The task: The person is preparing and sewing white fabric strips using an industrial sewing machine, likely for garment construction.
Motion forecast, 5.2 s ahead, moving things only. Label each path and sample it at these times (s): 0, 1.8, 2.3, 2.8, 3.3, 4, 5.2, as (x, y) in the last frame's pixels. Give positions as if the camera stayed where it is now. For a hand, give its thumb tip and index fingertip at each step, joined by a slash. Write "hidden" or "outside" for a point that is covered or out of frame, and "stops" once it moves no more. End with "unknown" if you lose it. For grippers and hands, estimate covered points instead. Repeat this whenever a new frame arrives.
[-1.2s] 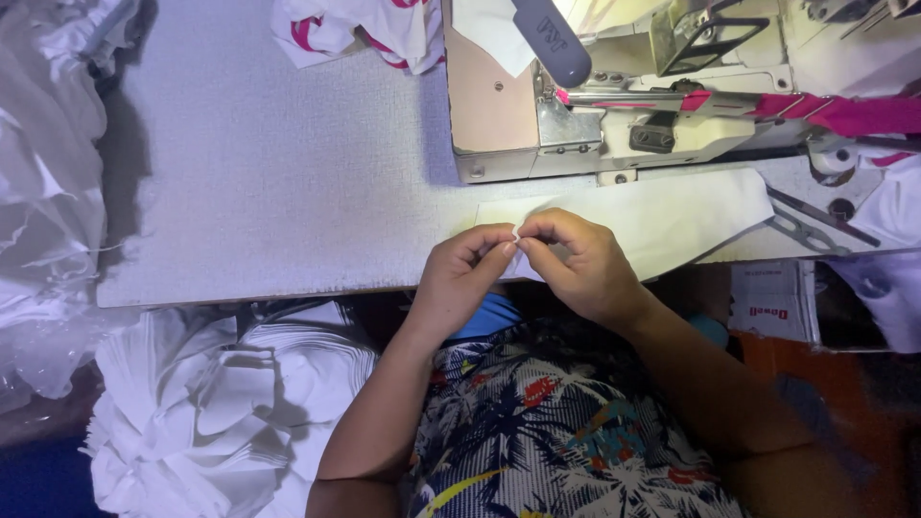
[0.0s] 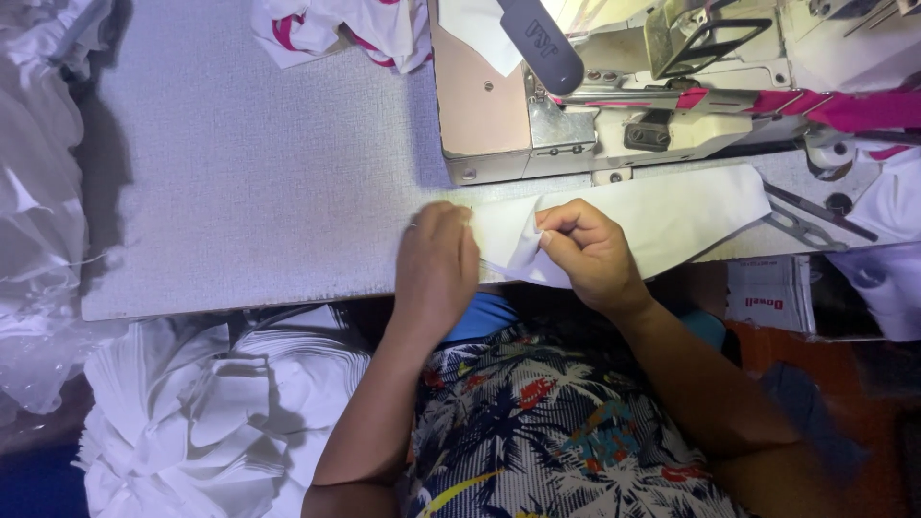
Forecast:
white fabric strip: (640, 219) hidden hidden (624, 292) (554, 227) (559, 243) (551, 237)
left hand: (469, 228)/(474, 224) (615, 278)/(611, 238) (646, 274)/(597, 160) (402, 269)/(401, 254) (503, 97)/(490, 117) (555, 161)/(537, 142) (583, 161)/(562, 112)

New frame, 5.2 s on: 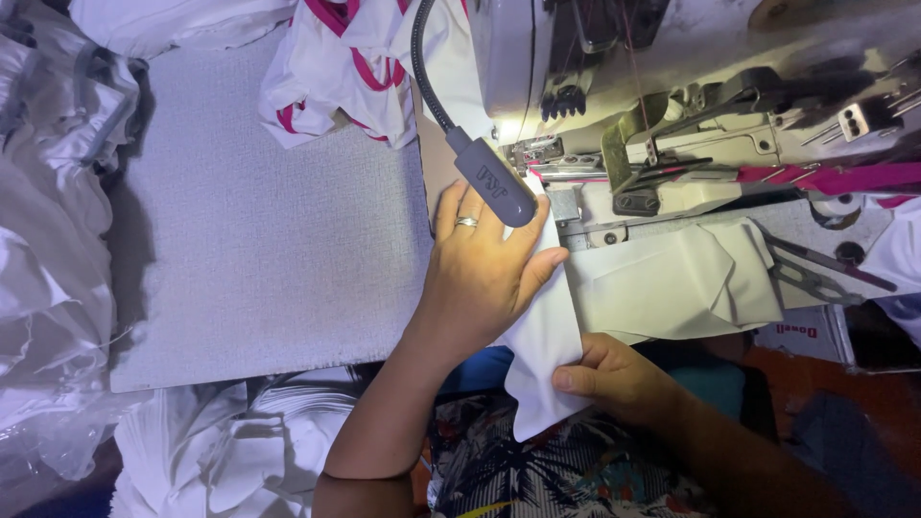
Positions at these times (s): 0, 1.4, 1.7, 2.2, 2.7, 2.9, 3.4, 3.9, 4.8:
white fabric strip: (544, 314) (531, 314) (521, 271) (502, 233) (482, 199) (483, 199) (486, 205) (471, 180) (476, 98)
left hand: (565, 250)/(543, 200) (523, 218)/(519, 200) (475, 177)/(498, 147) (425, 104)/(443, 95) (485, 313)/(539, 261) (485, 306)/(540, 257) (507, 316)/(544, 273) (531, 250)/(500, 208) (473, 117)/(470, 84)
right hand: (560, 381)/(536, 375) (549, 371)/(540, 381) (540, 347)/(527, 348) (524, 290)/(506, 281) (537, 307)/(531, 347) (559, 322)/(563, 322) (572, 313)/(560, 303) (563, 318)/(556, 317) (691, 260)/(690, 242)

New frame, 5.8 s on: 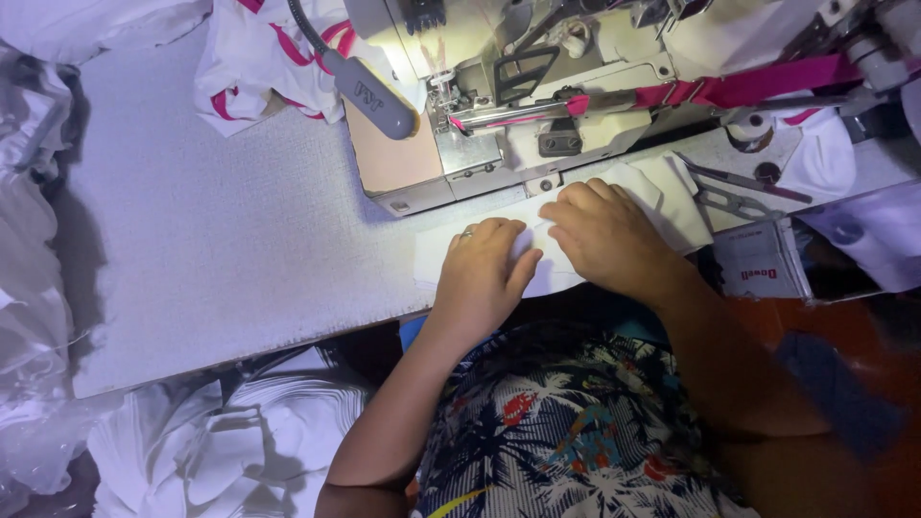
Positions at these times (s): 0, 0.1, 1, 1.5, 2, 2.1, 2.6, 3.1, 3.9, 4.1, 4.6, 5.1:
white fabric strip: (633, 209) (636, 209) (404, 270) (441, 270) (466, 257) (465, 256) (467, 254) (472, 255) (463, 253) (453, 233) (422, 182) (412, 152)
left hand: (538, 252)/(522, 229) (543, 252)/(525, 229) (305, 196)/(308, 205) (424, 133)/(431, 150) (456, 159)/(447, 149) (461, 159)/(446, 147) (481, 162)/(448, 117) (489, 183)/(455, 131) (434, 151)/(439, 133) (412, 134)/(428, 102) (371, 69)/(390, 45) (443, 256)/(457, 187)
right hand: (551, 229)/(550, 223) (551, 227)/(554, 227) (460, 269)/(469, 274) (498, 343)/(492, 356) (501, 333)/(484, 329) (506, 338)/(485, 327) (504, 331)/(484, 328) (501, 336)/(486, 326) (512, 323)/(497, 332) (508, 311)/(492, 320) (462, 234)/(443, 219) (467, 245)/(468, 260)

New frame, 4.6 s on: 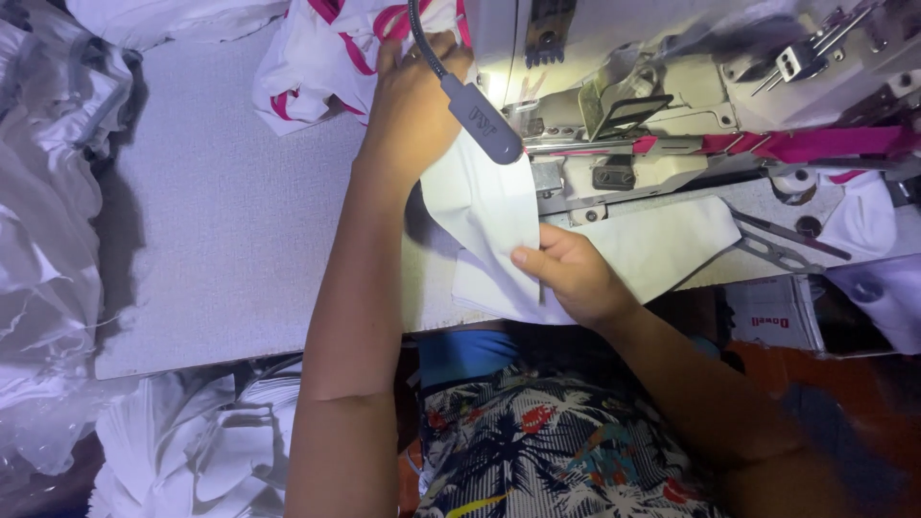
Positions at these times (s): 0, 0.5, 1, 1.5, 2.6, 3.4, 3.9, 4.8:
white fabric strip: (489, 201) (485, 174) (471, 163) (472, 161) (487, 143) (482, 89) (459, 88) (455, 51)
left hand: (444, 89)/(465, 68) (499, 276)/(525, 211) (505, 247)/(531, 201) (511, 251)/(533, 210) (486, 140)/(479, 110) (459, 107)/(461, 83) (443, 93)/(442, 90) (456, 60)/(449, 37)
right hand: (517, 255)/(496, 238) (520, 267)/(518, 281) (553, 270)/(559, 243) (542, 263)/(531, 258) (537, 190)/(545, 194) (541, 275)/(549, 293) (669, 219)/(669, 216) (614, 255)/(592, 249)

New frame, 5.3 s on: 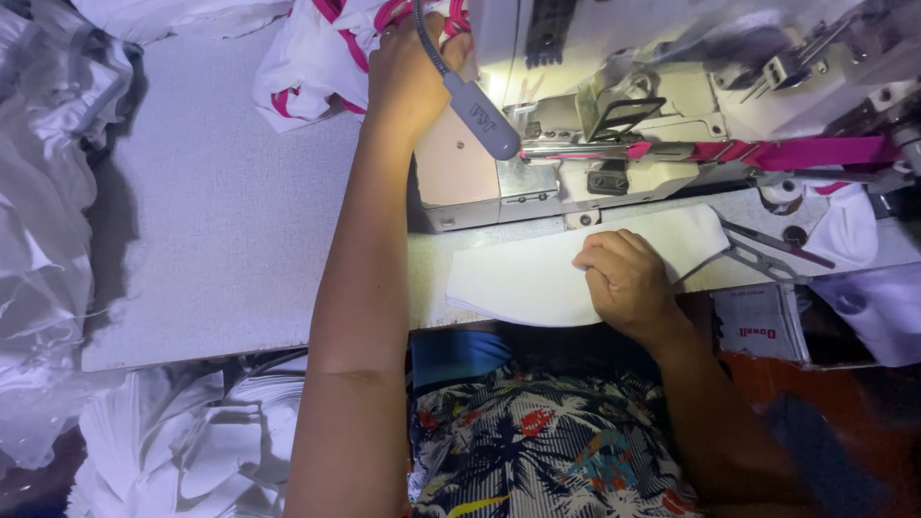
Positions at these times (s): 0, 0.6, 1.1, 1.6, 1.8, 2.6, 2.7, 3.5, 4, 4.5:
white fabric strip: (576, 270) (576, 270) (573, 270) (580, 268) (581, 272) (599, 261) (606, 259) (604, 254) (579, 267) (591, 260)
bunch of pink-trimmed white fabric pieces: (338, 60) (347, 85) (329, 88) stops
left hand: (459, 40)/(446, 51) (361, 77)/(352, 68) (411, 267)/(418, 270) (469, 282)/(475, 270) (473, 284)/(479, 279) (458, 281)/(460, 281) (451, 282)/(454, 282) (491, 269)/(482, 263) (502, 270)/(486, 261) (491, 258)/(503, 266)
right hand: (599, 261)/(579, 265) (539, 283)/(525, 279) (482, 280)/(481, 282) (489, 275)/(484, 281) (484, 277)/(482, 282) (516, 262)/(508, 263) (525, 256)/(520, 252) (544, 266)/(532, 254) (599, 255)/(592, 249) (590, 277)/(592, 262)

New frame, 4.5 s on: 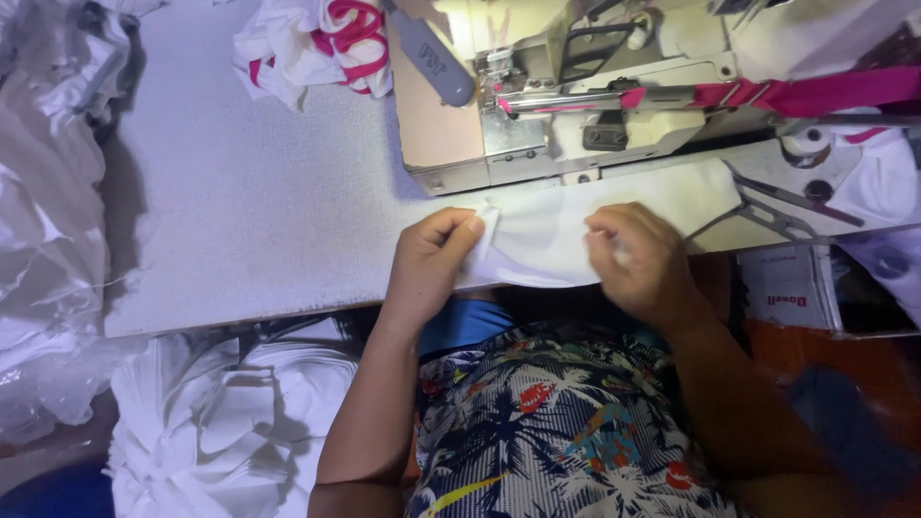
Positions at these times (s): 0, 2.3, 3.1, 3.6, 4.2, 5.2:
white fabric strip: (583, 223) (569, 243) (499, 234) (477, 271) (508, 261) (511, 239)
left hand: (478, 223)/(491, 232) (488, 130)/(503, 126) (476, 162)/(480, 183) (446, 116)/(442, 126) (492, 122)/(485, 123) (536, 157)/(505, 110)
right hand: (582, 242)/(585, 226) (715, 295)/(708, 298) (517, 217)/(519, 188) (504, 315)/(496, 328) (512, 290)/(500, 300) (516, 285)/(506, 295)

